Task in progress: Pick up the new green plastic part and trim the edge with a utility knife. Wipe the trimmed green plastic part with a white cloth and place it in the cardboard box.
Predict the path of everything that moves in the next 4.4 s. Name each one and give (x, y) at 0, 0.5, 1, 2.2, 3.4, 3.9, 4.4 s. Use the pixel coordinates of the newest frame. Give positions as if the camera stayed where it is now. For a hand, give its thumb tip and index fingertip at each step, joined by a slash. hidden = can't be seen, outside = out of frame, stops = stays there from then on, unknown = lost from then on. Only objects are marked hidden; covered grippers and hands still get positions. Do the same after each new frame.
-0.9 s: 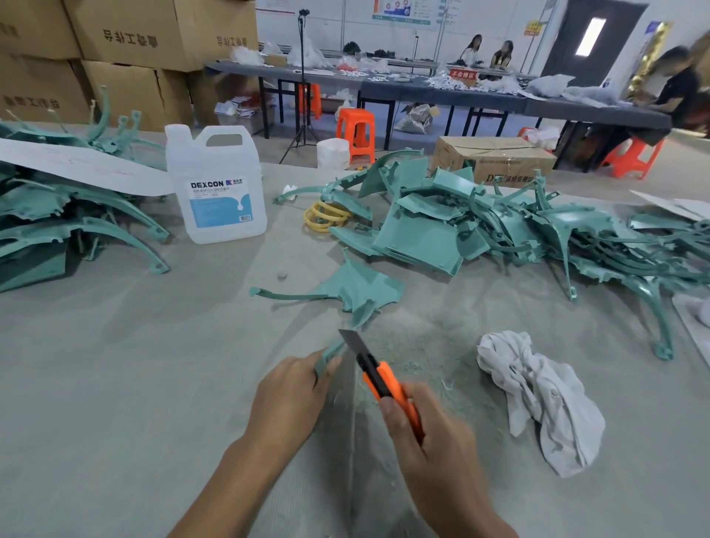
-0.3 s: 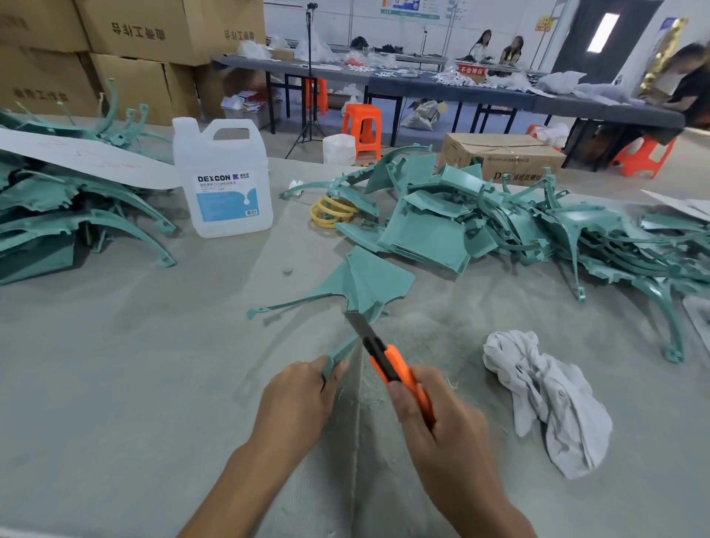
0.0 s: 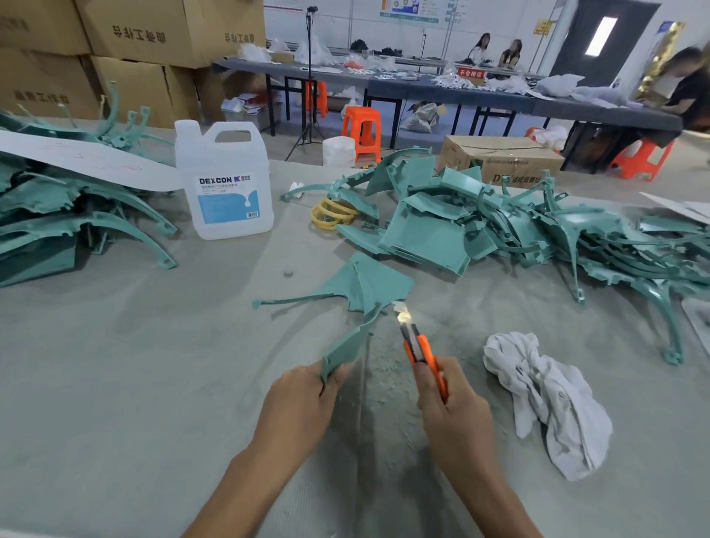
green plastic part with long curved arm: (346, 347) (361, 373) (382, 431) (304, 365) (311, 343) (371, 364) (384, 334)
orange and black utility knife: (420, 351) (445, 350) (421, 352) (372, 409) (506, 416) stops
white cloth: (551, 396) (551, 396) (551, 396) (551, 396) (531, 363) (404, 330) (368, 388)
left hand: (348, 362)/(321, 396) (405, 463)/(389, 411) (357, 427)/(375, 401) (300, 354)/(276, 363) (274, 387)/(275, 378) (355, 416)/(322, 407) (361, 426)/(329, 404)
right hand: (418, 368)/(420, 382) (403, 360)/(412, 350) (380, 374)/(371, 368) (377, 407)/(392, 422) (512, 365)/(525, 350) (413, 306)/(420, 319) (367, 355)/(369, 357)

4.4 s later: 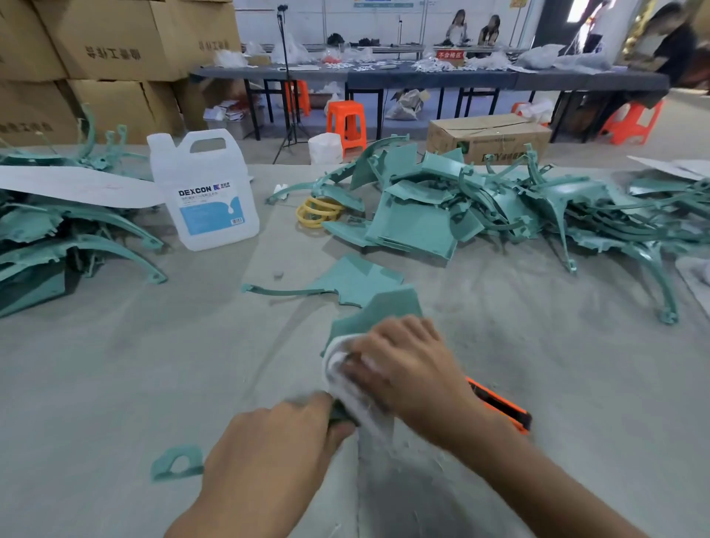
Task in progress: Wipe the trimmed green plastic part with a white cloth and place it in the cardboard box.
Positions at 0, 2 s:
green plastic part with long curved arm: (372, 327) (297, 313)
white cloth: (353, 383) (359, 362)
left hand: (355, 420)/(324, 403) (371, 302)/(412, 316)
right hand: (354, 351)/(359, 351) (383, 313)/(384, 330)

